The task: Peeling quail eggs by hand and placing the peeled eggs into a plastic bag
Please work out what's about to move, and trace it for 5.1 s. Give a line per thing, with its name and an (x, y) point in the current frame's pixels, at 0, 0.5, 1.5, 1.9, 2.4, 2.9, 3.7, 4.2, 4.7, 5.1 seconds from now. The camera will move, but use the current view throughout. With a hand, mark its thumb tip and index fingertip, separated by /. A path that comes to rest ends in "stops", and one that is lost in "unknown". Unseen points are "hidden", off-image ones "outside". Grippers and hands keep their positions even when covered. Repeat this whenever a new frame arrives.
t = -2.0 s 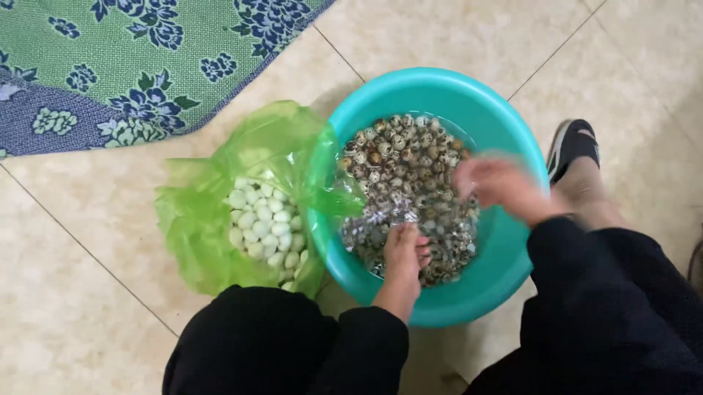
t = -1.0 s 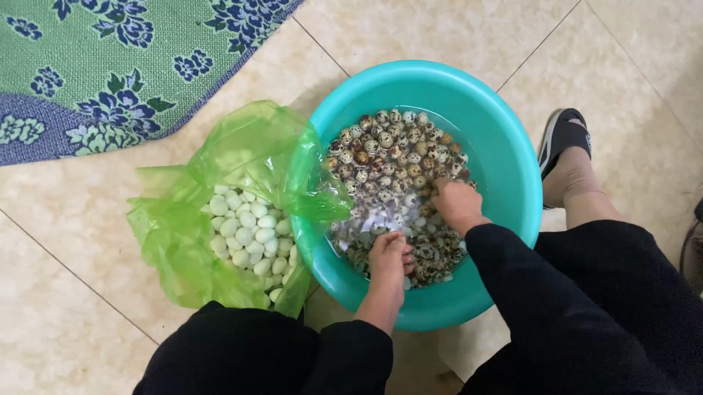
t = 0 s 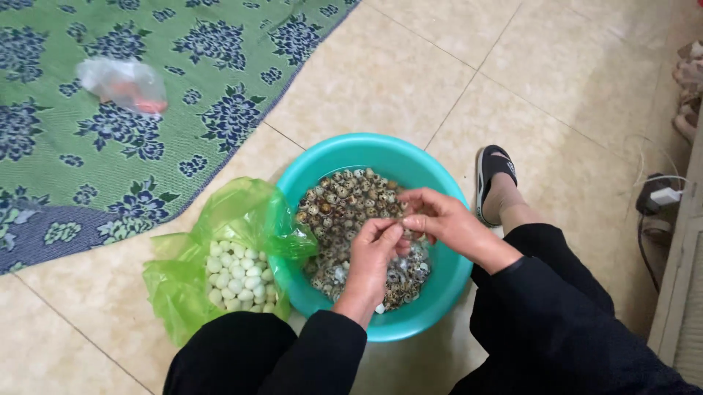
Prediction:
left hand: (398, 226)/(398, 224) (390, 224)/(390, 228) (392, 220)/(393, 216) (390, 220)/(394, 216) (391, 217)/(391, 215) (393, 216)/(389, 215) (398, 216)/(397, 208) (402, 222)/(401, 201) (409, 229)/(409, 207) (409, 230)/(409, 209)
right hand: (404, 222)/(401, 197) (391, 235)/(387, 220) (402, 219)/(397, 215) (399, 220)/(395, 217) (409, 218)/(406, 217) (403, 221)/(410, 220) (420, 205)/(421, 207) (429, 217)/(426, 213) (425, 214)/(422, 216) (427, 212)/(423, 216)

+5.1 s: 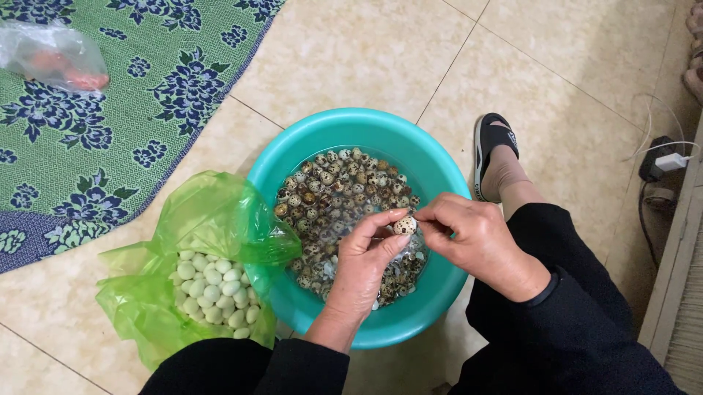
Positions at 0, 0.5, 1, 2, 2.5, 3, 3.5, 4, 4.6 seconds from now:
left hand: (404, 238)/(404, 213) (404, 237)/(402, 212) (398, 233)/(394, 208) (404, 234)/(399, 217) (392, 229)/(389, 209) (403, 233)/(393, 217) (410, 247)/(393, 226) (408, 242)/(406, 220) (406, 240)/(402, 223)
right hand: (425, 219)/(421, 225) (436, 219)/(433, 224) (426, 231)/(424, 231) (428, 226)/(424, 228) (432, 241)/(433, 245) (418, 225)/(414, 230) (420, 236)/(418, 227) (432, 228)/(432, 222) (429, 233)/(421, 224)

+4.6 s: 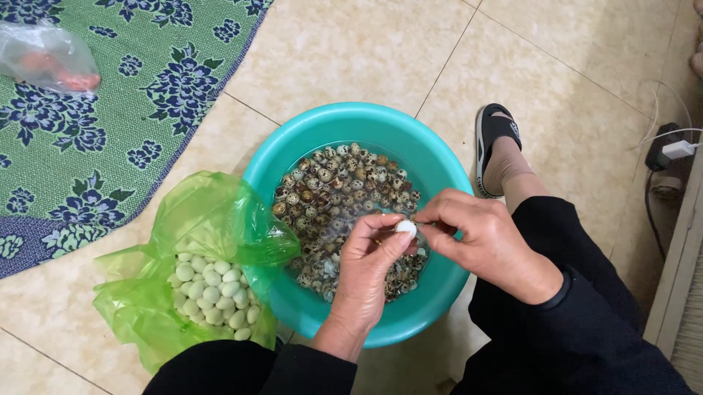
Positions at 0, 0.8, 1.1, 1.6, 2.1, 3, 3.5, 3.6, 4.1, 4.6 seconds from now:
left hand: (405, 240)/(401, 222) (404, 241)/(404, 216) (407, 243)/(408, 215) (413, 249)/(405, 227) (419, 254)/(415, 231) (416, 249)/(414, 222) (417, 249)/(413, 227) (418, 249)/(415, 225) (418, 248)/(409, 222) (417, 249)/(410, 218)
right hand: (428, 232)/(420, 223) (434, 236)/(432, 230) (440, 233)/(435, 227) (434, 240)/(436, 238) (439, 245)/(438, 241) (435, 238)/(430, 232) (436, 239)/(431, 232) (438, 238)/(432, 232) (441, 243)/(438, 240) (440, 259)/(455, 252)

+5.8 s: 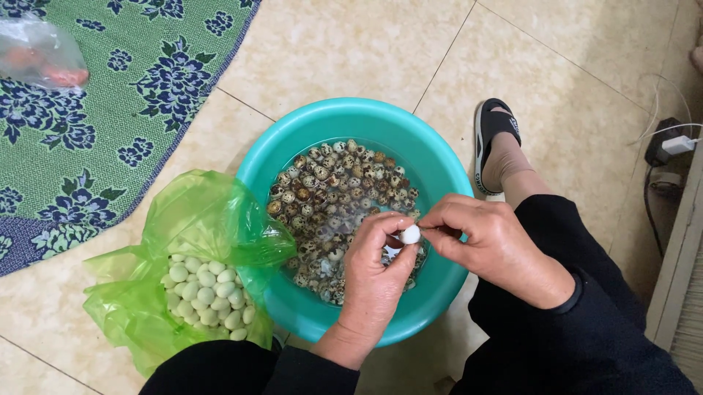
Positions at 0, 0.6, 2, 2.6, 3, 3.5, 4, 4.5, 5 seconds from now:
left hand: (416, 249)/(411, 224) (417, 251)/(412, 225) (410, 252)/(406, 197) (410, 252)/(406, 199) (410, 253)/(405, 201) (413, 250)/(409, 206) (419, 247)/(414, 211) (415, 247)/(406, 216) (408, 248)/(406, 217)
right hand: (433, 239)/(427, 229) (435, 237)/(429, 230) (433, 240)/(426, 231) (435, 242)/(426, 235) (435, 239)/(426, 233) (437, 235)/(431, 230) (444, 221)/(451, 223) (428, 234)/(425, 228) (423, 237)/(420, 230)

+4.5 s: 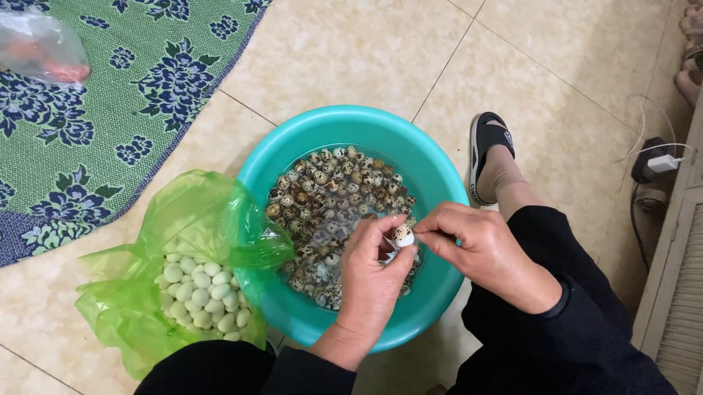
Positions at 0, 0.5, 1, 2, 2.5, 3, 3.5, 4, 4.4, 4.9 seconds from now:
left hand: (412, 253)/(403, 222) (404, 253)/(403, 223) (404, 255)/(402, 227) (415, 254)/(404, 230) (420, 256)/(411, 222) (415, 255)/(406, 227) (415, 254)/(406, 230) (416, 254)/(413, 227) (415, 253)/(409, 232) (413, 250)/(412, 235)
right hand: (425, 240)/(422, 234) (420, 242)/(417, 236) (422, 247)/(416, 236) (430, 241)/(426, 235) (434, 235)/(443, 237) (430, 241)/(425, 231) (428, 244)/(423, 234) (434, 241)/(430, 235) (440, 238)/(435, 226) (434, 245)/(430, 234)

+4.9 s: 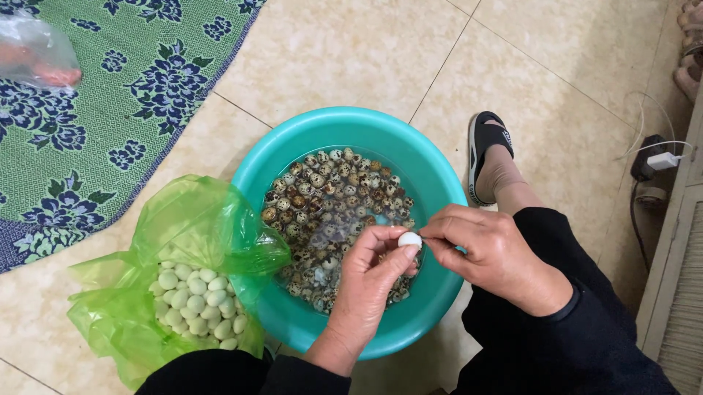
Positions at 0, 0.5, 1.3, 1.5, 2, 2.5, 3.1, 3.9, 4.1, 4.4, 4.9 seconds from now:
left hand: (411, 254)/(410, 238) (410, 255)/(413, 234) (412, 258)/(409, 233) (410, 253)/(409, 232) (404, 248)/(401, 239) (403, 246)/(401, 242) (399, 238)/(398, 235) (396, 235)/(396, 235) (398, 237)/(397, 238) (398, 236)/(398, 237) (399, 238)/(402, 222)
right hand: (432, 248)/(428, 237) (437, 243)/(430, 237) (446, 230)/(444, 226) (445, 237)/(441, 231) (426, 250)/(424, 243) (420, 252)/(421, 247) (421, 251)/(419, 241) (420, 246)/(415, 239) (422, 248)/(416, 241) (422, 242)/(420, 237) (435, 222)/(431, 216)

